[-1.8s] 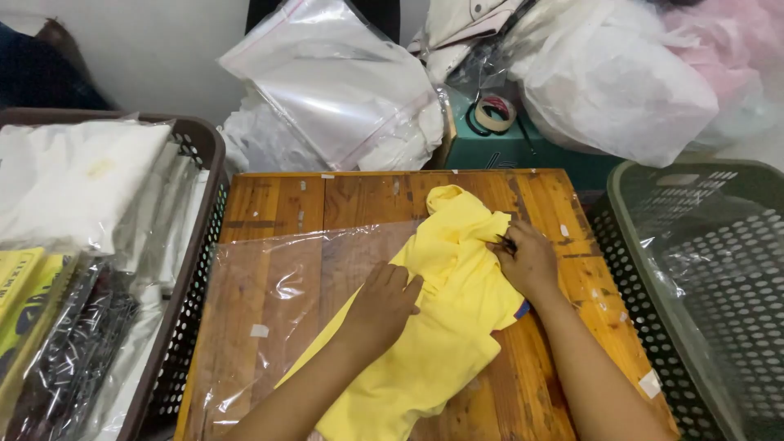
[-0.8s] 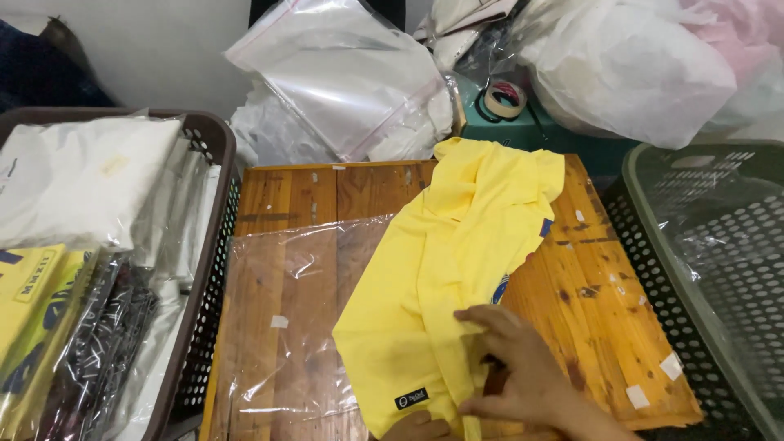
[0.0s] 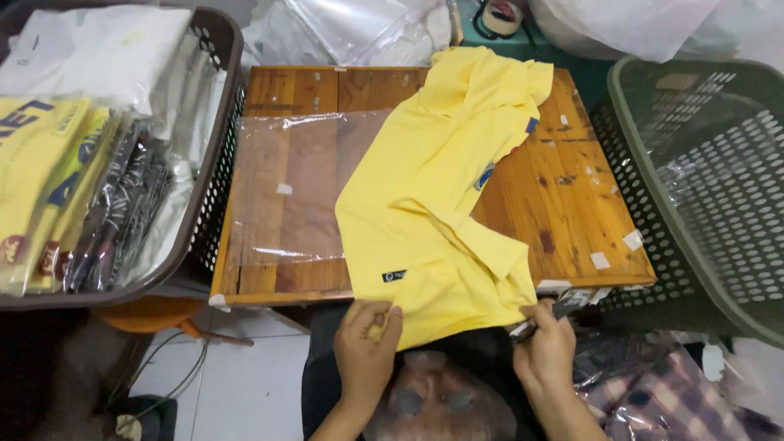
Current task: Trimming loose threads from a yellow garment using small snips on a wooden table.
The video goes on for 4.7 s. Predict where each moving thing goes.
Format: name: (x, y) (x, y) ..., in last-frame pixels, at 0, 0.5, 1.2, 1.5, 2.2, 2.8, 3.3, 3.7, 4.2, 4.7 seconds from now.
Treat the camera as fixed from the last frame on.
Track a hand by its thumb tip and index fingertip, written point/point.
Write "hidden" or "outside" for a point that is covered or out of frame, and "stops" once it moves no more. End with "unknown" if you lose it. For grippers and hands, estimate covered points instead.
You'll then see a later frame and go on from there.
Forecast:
yellow T-shirt: (439, 196) (432, 209) (434, 219) (424, 225) (440, 210) (429, 212) (426, 197) (428, 204) stops
small black thread snips: (545, 318) (577, 334) (451, 382) (463, 334) (481, 305) (522, 307) (609, 242) (546, 287) (628, 237) (610, 239)
left hand: (395, 309)/(395, 316) (324, 349)/(311, 349) (383, 359)/(379, 333) (369, 365)/(352, 333) (396, 319)/(399, 311) (276, 256)/(285, 267) (253, 243)/(253, 250) (256, 253)/(249, 259) (240, 286)/(235, 260) (239, 269)/(240, 250)
right hand: (522, 309)/(542, 319) (545, 318)/(576, 338) (417, 398)/(454, 377) (420, 336)/(462, 351) (437, 337)/(479, 326) (493, 309)/(515, 315) (592, 245)/(606, 255) (512, 284)/(543, 282) (588, 235)/(613, 250) (578, 236)/(604, 248)

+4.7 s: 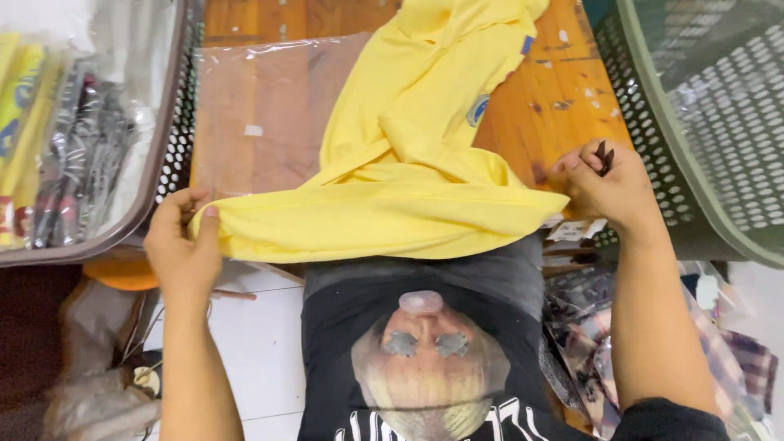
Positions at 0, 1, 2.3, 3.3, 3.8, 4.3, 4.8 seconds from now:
yellow T-shirt: (407, 137) (417, 125) (430, 159) (436, 157) (430, 159) (431, 164) (429, 170)
small black thread snips: (604, 159) (672, 110) (614, 268) (622, 243) (628, 244) (626, 246) (675, 237)
left hand: (206, 212)/(203, 192) (175, 207)/(190, 205) (219, 259)/(194, 256) (267, 296)/(278, 278) (266, 307)/(262, 298) (289, 317)/(288, 302) (216, 303)/(205, 303)
right hand: (569, 160)/(596, 170) (626, 114)/(653, 129) (596, 239)/(612, 265) (629, 217)/(635, 222) (632, 212)/(625, 200) (622, 214)/(626, 198) (647, 211)/(665, 243)

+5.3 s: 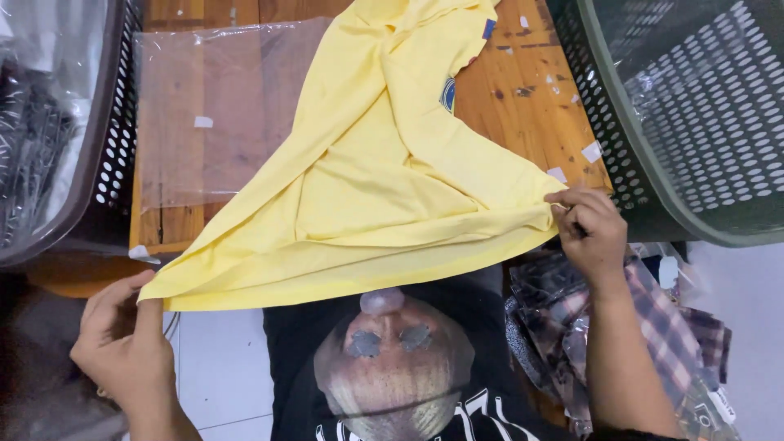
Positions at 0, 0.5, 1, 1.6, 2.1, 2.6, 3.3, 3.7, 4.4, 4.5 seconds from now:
yellow T-shirt: (386, 165) (371, 169) (371, 163) (370, 150) (371, 154) (366, 156) stops
small black thread snips: (576, 225) (663, 193) (600, 217) (530, 246) (519, 253) (527, 246) (471, 269) (463, 269) (459, 272) (458, 273)
left hand: (152, 288)/(145, 275) (109, 279)/(97, 276) (107, 260)/(111, 251) (447, 273)/(445, 283) (444, 278)/(437, 249) (447, 273)/(446, 269) (438, 265)/(449, 272) stops
right hand: (553, 204)/(573, 231) (623, 191)/(650, 197) (566, 221)/(601, 221) (490, 244)/(529, 250) (468, 268)/(514, 271) (477, 242)/(517, 265) (485, 235)/(505, 284) (475, 235)/(492, 282) stops

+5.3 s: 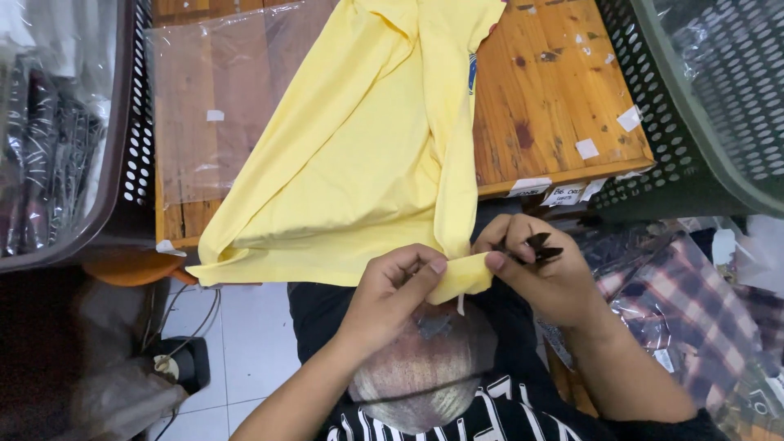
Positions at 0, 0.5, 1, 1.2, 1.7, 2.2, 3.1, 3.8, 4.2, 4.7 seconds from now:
small black thread snips: (540, 249) (535, 248) (533, 240) (548, 254) (501, 271) (496, 271) (491, 270) (485, 268) stops
left hand: (438, 265)/(454, 270) (465, 308)/(467, 302) (440, 270)/(448, 295) (448, 258)/(440, 303) (452, 260)/(447, 301) (456, 261)/(450, 304) (451, 256)/(443, 298) (448, 256)/(435, 300) (451, 256)/(450, 295) (448, 255)/(437, 296)
right hand: (489, 250)/(531, 266) (479, 244)/(523, 262) (483, 236)/(525, 256) (593, 310)/(540, 248) (523, 250)/(528, 257) (515, 250)/(519, 260) (516, 247)/(517, 258) (506, 248)/(511, 258) stops

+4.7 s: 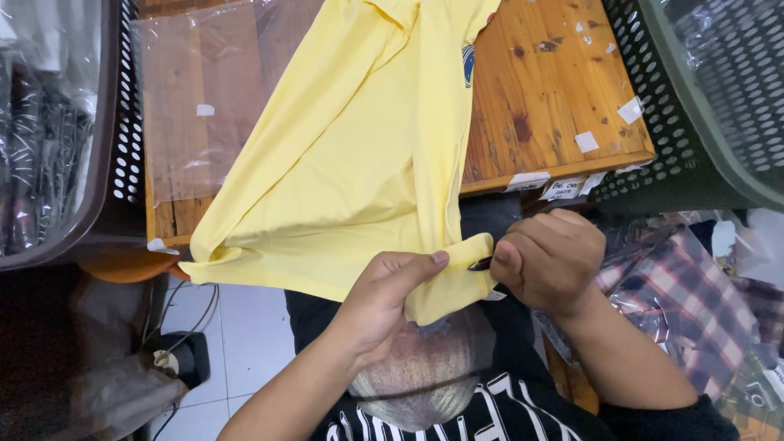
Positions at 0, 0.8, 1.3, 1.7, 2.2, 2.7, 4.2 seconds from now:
small black thread snips: (481, 263) (479, 263) (529, 259) (536, 284) (559, 247) (522, 247) (490, 280)
left hand: (445, 252)/(434, 294) (444, 252)/(431, 298) (444, 255)/(438, 296) (440, 250)/(430, 293) (449, 254)/(441, 301) (454, 265)/(447, 301) (458, 265)/(434, 310)
right hand: (500, 243)/(508, 252) (496, 245)/(507, 250) (548, 227)/(526, 256) (478, 267)/(483, 266) (511, 251)/(512, 208) (474, 255)/(485, 224) (514, 263)/(512, 263)

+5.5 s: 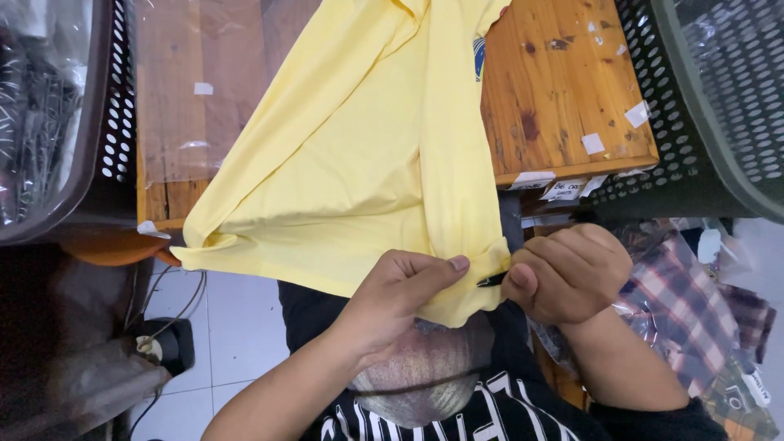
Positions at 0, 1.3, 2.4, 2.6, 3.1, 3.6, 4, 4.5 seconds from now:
small black thread snips: (494, 279) (491, 276) (486, 276) (485, 277) (486, 279) (483, 276) (480, 273) (476, 278)
left hand: (466, 259)/(447, 305) (482, 305)/(488, 282) (453, 276)/(473, 242) (456, 277)/(477, 247) (457, 275)/(480, 248) (455, 268)/(465, 244) stops
right hand: (521, 264)/(521, 268) (516, 253)/(523, 266) (502, 253)/(505, 258) (499, 252)/(506, 262) (500, 249)/(509, 264) (493, 248)/(507, 262) (492, 243)/(501, 259) (484, 251)/(500, 261)

